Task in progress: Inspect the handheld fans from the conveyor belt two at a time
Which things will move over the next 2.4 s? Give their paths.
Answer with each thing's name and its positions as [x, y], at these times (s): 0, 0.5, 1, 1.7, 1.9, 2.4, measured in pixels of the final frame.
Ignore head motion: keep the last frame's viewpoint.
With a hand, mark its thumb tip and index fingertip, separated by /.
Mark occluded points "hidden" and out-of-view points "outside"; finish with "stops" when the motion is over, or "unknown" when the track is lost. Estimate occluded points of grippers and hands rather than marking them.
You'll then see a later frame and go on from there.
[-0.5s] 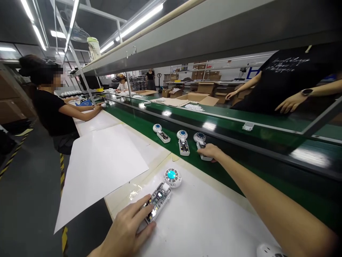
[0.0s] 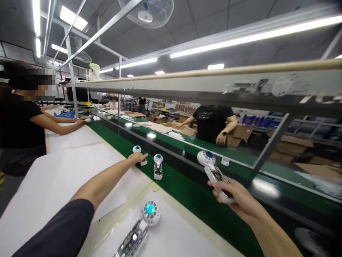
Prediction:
white handheld fan with blue hub: [215, 176] [273, 178] [263, 169] [253, 172] stops
white handheld fan with blue hub: [139, 155] [153, 144] [194, 150] [206, 159] [206, 159] [201, 156]
left hand: [147, 153]/[144, 154] [157, 141]/[158, 144] [205, 165]/[194, 138] [216, 175]/[205, 146] [217, 175]/[206, 148] [211, 173]/[204, 150]
right hand: [209, 181]/[210, 178] [270, 183]/[260, 175] [256, 183]/[260, 162] [244, 185]/[250, 162] [245, 185]/[250, 160] [246, 190]/[252, 158]

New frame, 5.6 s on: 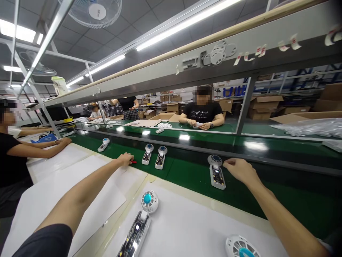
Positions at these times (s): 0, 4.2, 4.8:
white handheld fan with blue hub: hidden [174, 132] [156, 119]
left hand: [138, 152]/[137, 150] [180, 148]/[177, 121] [162, 135]/[157, 112]

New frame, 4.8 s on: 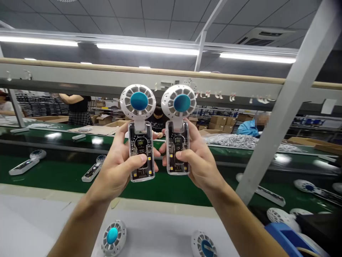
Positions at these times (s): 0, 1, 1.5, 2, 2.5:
white handheld fan with blue hub: [140, 133] [158, 145] [161, 146] [100, 153] [126, 147]
white handheld fan with blue hub: [178, 130] [196, 143] [196, 143] [202, 148] [206, 151]
left hand: [150, 152]/[138, 124] [168, 155]/[160, 139] [170, 157]/[162, 140] [132, 144]/[127, 149] [139, 147]/[134, 140]
right hand: [174, 152]/[177, 116] [194, 155]/[191, 132] [194, 156]/[190, 134] unknown

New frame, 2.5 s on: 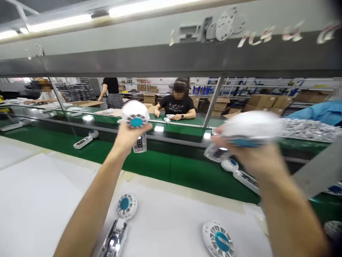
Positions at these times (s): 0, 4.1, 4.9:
white handheld fan with blue hub: [120, 223] hidden [263, 186]
white handheld fan with blue hub: [137, 126] hidden [123, 156]
white handheld fan with blue hub: [240, 136] [137, 157] [137, 157]
white handheld fan with blue hub: hidden [216, 148] [226, 135]
right hand: [203, 142]/[208, 135] [207, 142]/[210, 143] [223, 137]/[224, 134]

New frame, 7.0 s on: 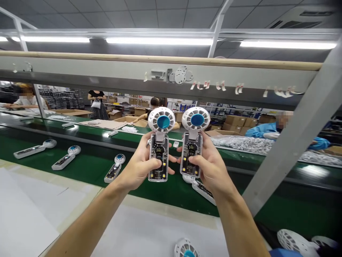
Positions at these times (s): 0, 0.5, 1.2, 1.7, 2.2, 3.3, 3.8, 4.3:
white handheld fan with blue hub: [193, 141] [188, 143] [187, 144] [187, 145] [187, 144] hidden [196, 150] [182, 180]
white handheld fan with blue hub: [160, 144] [149, 143] [140, 144] [136, 145] [133, 146] [110, 150] [141, 167] [148, 171]
left hand: [165, 161]/[160, 133] [162, 160]/[157, 131] [160, 160]/[155, 133] [159, 156]/[154, 135] [159, 154]/[155, 136] [138, 136]/[136, 139] unknown
right hand: [187, 155]/[193, 127] [181, 159]/[188, 128] [181, 161]/[185, 130] stops

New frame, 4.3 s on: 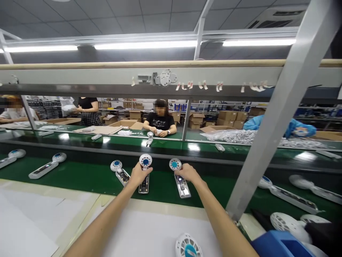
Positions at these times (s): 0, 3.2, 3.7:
white handheld fan with blue hub: [145, 173] [29, 172] [29, 172]
white handheld fan with blue hub: [120, 173] [117, 134] [102, 130]
white handheld fan with blue hub: hidden outside [172, 121]
left hand: [151, 169]/[147, 167] [129, 158]/[124, 124] [122, 152]/[116, 119]
right hand: [175, 174]/[178, 173] [287, 123]/[322, 73] [163, 139]/[174, 108]

